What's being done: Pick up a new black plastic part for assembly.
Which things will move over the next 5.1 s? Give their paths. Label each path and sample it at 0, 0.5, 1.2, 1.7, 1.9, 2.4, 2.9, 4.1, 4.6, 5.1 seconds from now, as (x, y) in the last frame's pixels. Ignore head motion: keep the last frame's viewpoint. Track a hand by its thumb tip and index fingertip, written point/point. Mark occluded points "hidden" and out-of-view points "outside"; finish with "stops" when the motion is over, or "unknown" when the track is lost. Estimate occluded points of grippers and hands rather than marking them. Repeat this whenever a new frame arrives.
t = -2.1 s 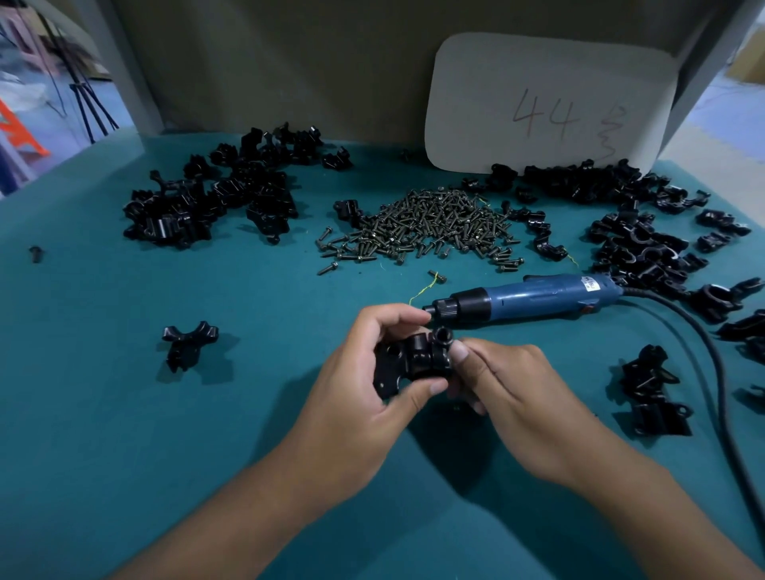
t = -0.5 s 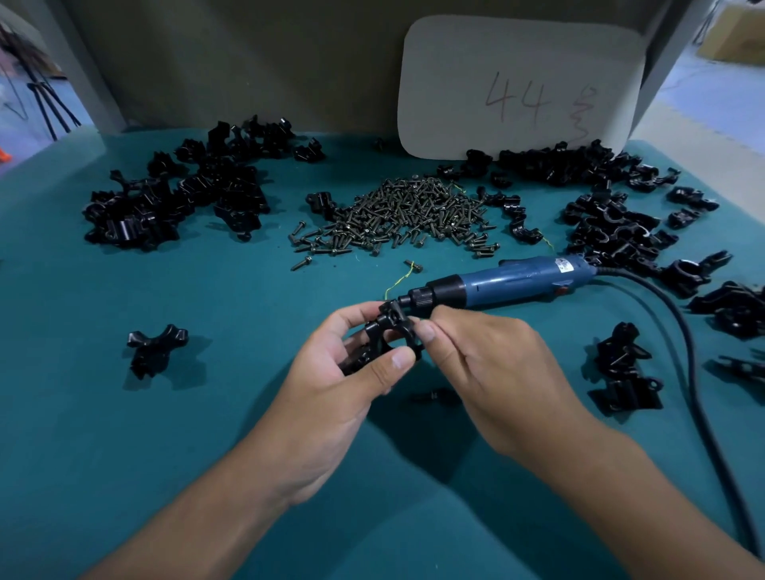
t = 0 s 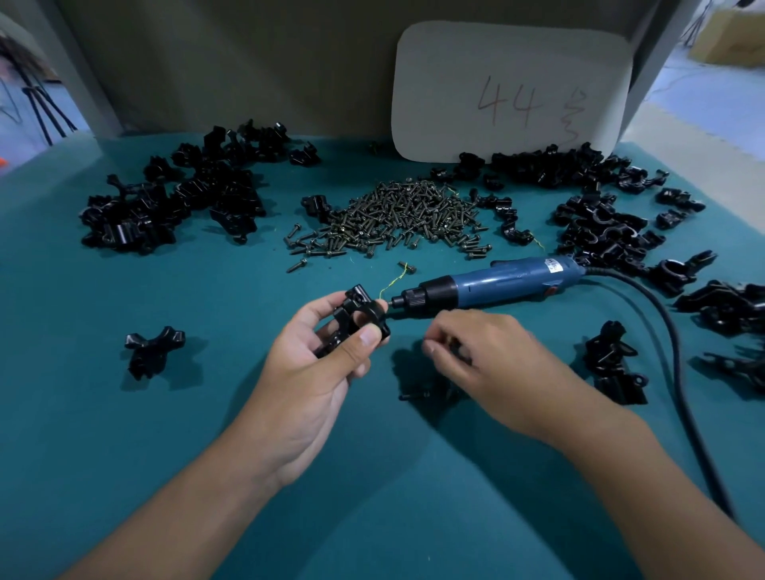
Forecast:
black plastic bracket: (338, 330) (343, 331) (366, 357) (355, 349) (356, 349) (355, 347) (361, 350) (364, 358) stops
black plastic clamp cap: (368, 309) (373, 310) (397, 335) (386, 327) (386, 327) (398, 327) (397, 338) (402, 340) (402, 345) (397, 345)
left hand: (382, 329)/(358, 294) (391, 334)/(366, 296) (408, 369)/(393, 323) (398, 355)/(384, 315) (399, 343)/(386, 314) (393, 345)/(393, 319) (400, 348)/(399, 323) (412, 364)/(393, 325) (407, 363)/(402, 329) (416, 370)/(398, 329)
right hand: (424, 342)/(433, 353) (417, 324)/(416, 326) (421, 323)/(422, 319) (413, 333)/(409, 323) (416, 332)/(407, 322) (411, 329)/(412, 314) (416, 350)/(422, 339) (415, 323)/(432, 366) (410, 323)/(434, 364) (405, 329)/(416, 355)

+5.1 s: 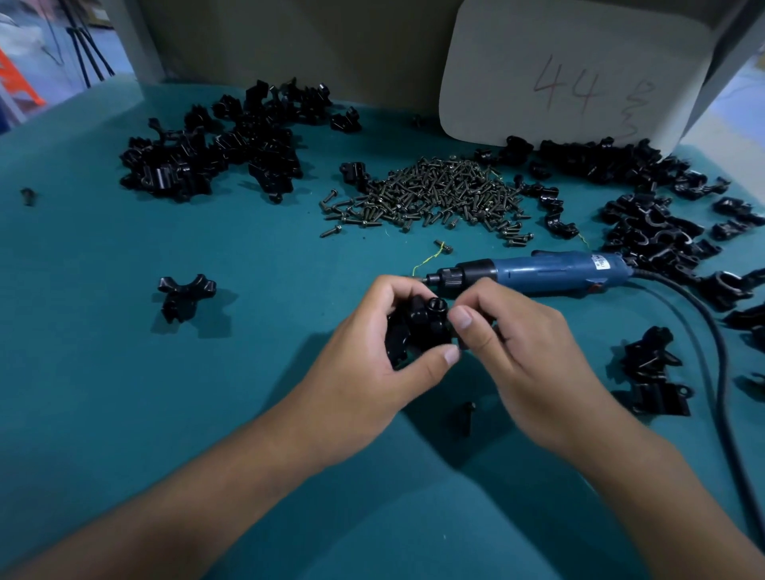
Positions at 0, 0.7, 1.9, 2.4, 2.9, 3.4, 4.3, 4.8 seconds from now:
black plastic bracket: (403, 329) (391, 319) (398, 309) (403, 311) (399, 313) (409, 316) (397, 310) (400, 313)
black plastic clamp cap: (438, 321) (444, 307) (455, 292) (441, 298) (438, 302) (444, 310) (432, 301) (438, 306)
dark metal screw: hidden hidden (464, 292) (458, 297) (452, 301) (450, 302) (447, 304) (450, 311)
left hand: (456, 348)/(439, 305) (454, 343)/(438, 286) (415, 307)/(425, 280) (427, 309)/(439, 282) (433, 312)/(432, 284) (442, 323)/(442, 291) (431, 314)/(429, 287) (440, 317)/(434, 289)
right hand: (449, 304)/(454, 333) (464, 294)/(465, 327) (469, 293)/(478, 281) (457, 298)/(470, 286) (446, 296)/(455, 300) (455, 292)/(461, 323) (456, 304)/(458, 306) (457, 306)/(472, 337)

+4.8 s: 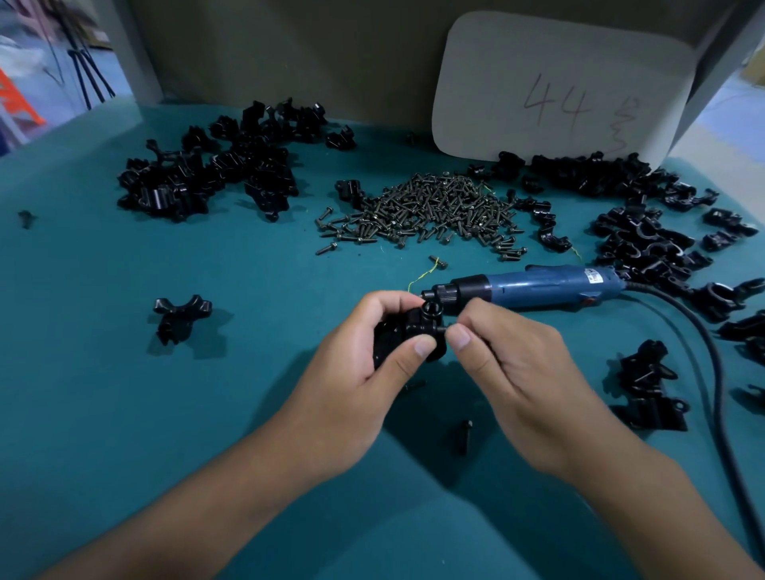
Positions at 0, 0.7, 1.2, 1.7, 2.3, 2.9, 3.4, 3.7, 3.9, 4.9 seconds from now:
black plastic bracket: (393, 334) (407, 345) (382, 330) (371, 332) (246, 309) stops
black plastic clamp cap: (432, 325) (444, 340) (422, 319) (418, 337) (475, 328) (484, 293) (425, 327) (423, 327) (448, 303) (429, 312)
black plastic bracket: hidden hidden hidden hidden (236, 183) (369, 280) (366, 331) (365, 327) (383, 332) (387, 333)
dark metal screw: (443, 330) hidden hidden (499, 324) (523, 325) (532, 306) (479, 368) (519, 332) (544, 310) (521, 330)
left hand: (434, 337)/(428, 308) (442, 348)/(441, 320) (427, 333)/(419, 305) (405, 327)/(399, 317) (273, 194)/(255, 164) (375, 282)/(382, 295) (440, 334)/(415, 339) (441, 346)/(459, 312) (402, 318)/(427, 336) (371, 293)/(419, 357)
right hand: (450, 325)/(466, 355) (461, 323)/(476, 370) (472, 332)/(461, 345) (434, 357)/(468, 334) (466, 333)/(498, 341) (485, 312)/(501, 310) (432, 360)/(465, 370) (448, 338)/(490, 344) (474, 314)/(515, 317) (451, 318)/(493, 333)

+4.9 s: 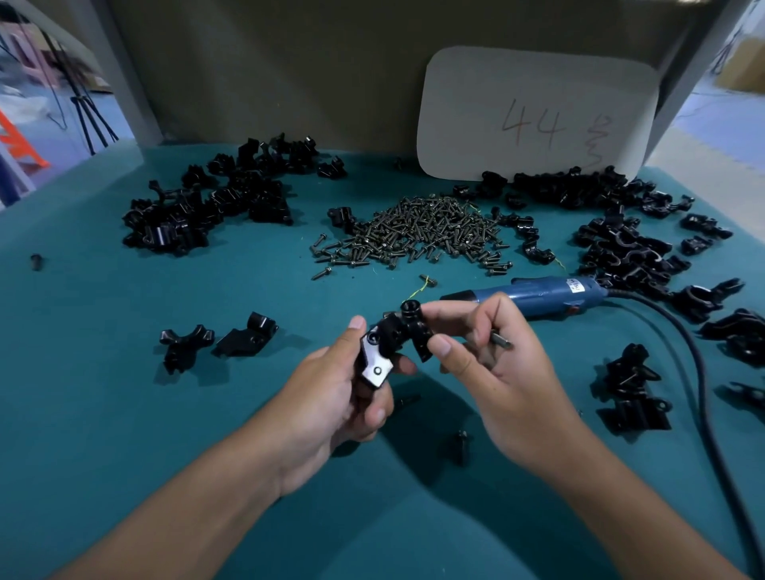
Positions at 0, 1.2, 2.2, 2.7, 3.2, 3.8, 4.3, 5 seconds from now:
dark metal screw: (501, 341) (503, 347) (503, 345) (504, 346) (494, 340) (464, 322) (437, 327) (427, 334)
left hand: (363, 314)/(411, 372) (401, 337)/(409, 316) (403, 337)/(408, 310) (405, 339)/(411, 309) (404, 340)/(408, 315) (401, 335)/(404, 317) stops
right hand: (436, 334)/(477, 345) (435, 334)/(477, 344) (430, 344)/(479, 345) (427, 345)/(478, 345) (441, 337)/(473, 342) (447, 322)/(427, 304) (437, 334)/(430, 326) (429, 337)/(428, 324)

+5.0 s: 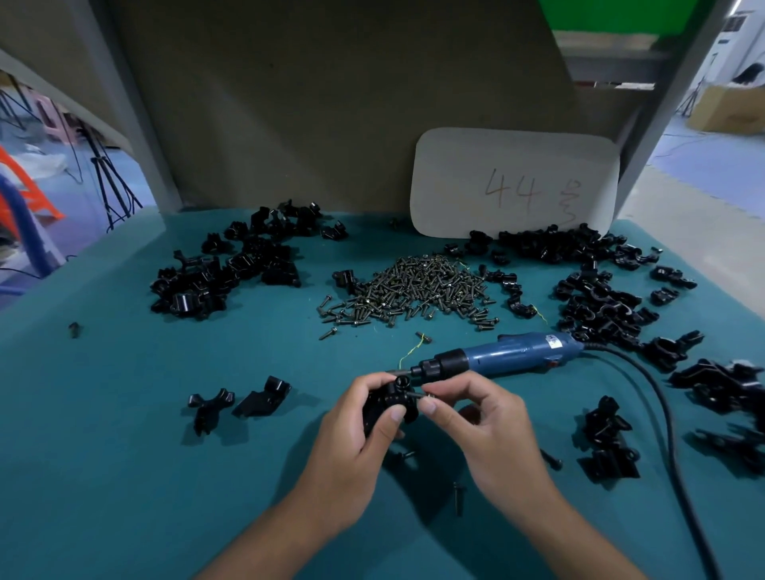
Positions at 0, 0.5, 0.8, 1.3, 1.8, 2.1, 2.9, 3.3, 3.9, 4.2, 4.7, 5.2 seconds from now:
black plastic clamp cap: (405, 398) (409, 403) (409, 401) (407, 401) (408, 401) (412, 408) (407, 405) (407, 405) (413, 409) (407, 406) (404, 405) (389, 393)
black plastic bracket: (379, 407) (385, 409) (385, 408) (382, 408) (382, 410) (387, 417) (383, 414) (385, 415) (390, 419) (384, 415) (383, 414) (367, 404)
dark metal screw: (422, 398) (422, 399) (420, 399) (419, 399) (416, 400) (421, 403) (418, 404) (416, 404) (420, 409) (417, 405) (416, 405) (454, 444)
left hand: (401, 404)/(401, 383) (405, 409)/(404, 387) (405, 408)/(404, 386) (404, 406)/(403, 384) (413, 424)/(400, 389) (412, 430)/(403, 395) (410, 425)/(406, 394) (414, 425)/(406, 393) (414, 431)/(410, 392) (411, 426)/(403, 393) (412, 423)/(404, 392) (396, 412)/(385, 382)
right hand: (424, 402)/(423, 388) (425, 404)/(423, 392) (418, 408)/(418, 391) (424, 400)/(422, 404) (420, 406)/(418, 397) (425, 389)/(432, 417) (421, 395)/(425, 410) (420, 404)/(428, 419) (422, 395)/(436, 427) (420, 413)/(423, 407) (416, 410)/(425, 412) (472, 362)/(461, 391)

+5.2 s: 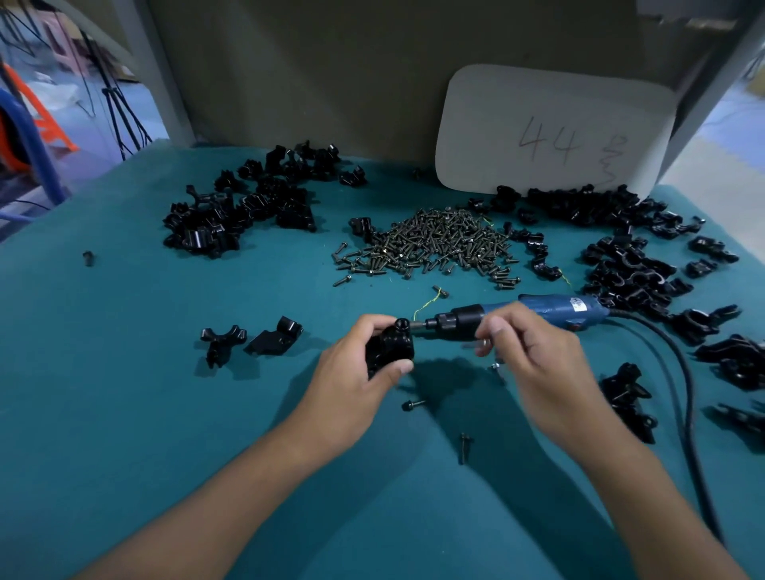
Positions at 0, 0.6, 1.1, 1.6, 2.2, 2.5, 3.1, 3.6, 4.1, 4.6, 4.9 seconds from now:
black plastic clamp cap: (403, 341) (394, 334) (392, 332) (403, 338) (411, 346) (413, 350) (412, 347) (416, 349) (421, 352) (387, 317) (391, 316)
black plastic bracket: (380, 350) (375, 344) (372, 343) (381, 351) (387, 355) (390, 359) (389, 358) (391, 359) (397, 363) (367, 336) (370, 334)
dark metal screw: (468, 395) (520, 451) stops
dark metal screw: (414, 404) (414, 404) (414, 404) (414, 404) (414, 404) (414, 404) (414, 404) (413, 404) (413, 404) (413, 405) (445, 331)
left hand: (409, 360)/(399, 330) (401, 350)/(393, 324) (397, 348)/(388, 321) (410, 357)/(404, 329) (417, 365)/(413, 337) (417, 370)/(412, 338) (416, 369)/(411, 337) (421, 370)/(416, 339) (423, 375)/(421, 343) (397, 343)/(391, 316) (396, 341)/(396, 312)
right hand: (494, 314)/(479, 343) (480, 271)/(483, 282) (421, 266)/(415, 259) (444, 342)/(434, 332) (437, 347)/(432, 341) (429, 351)/(426, 339) (424, 346)/(427, 352) (429, 351)/(435, 363) (432, 352)/(446, 374) (400, 410)/(401, 395) (451, 328)/(442, 324)

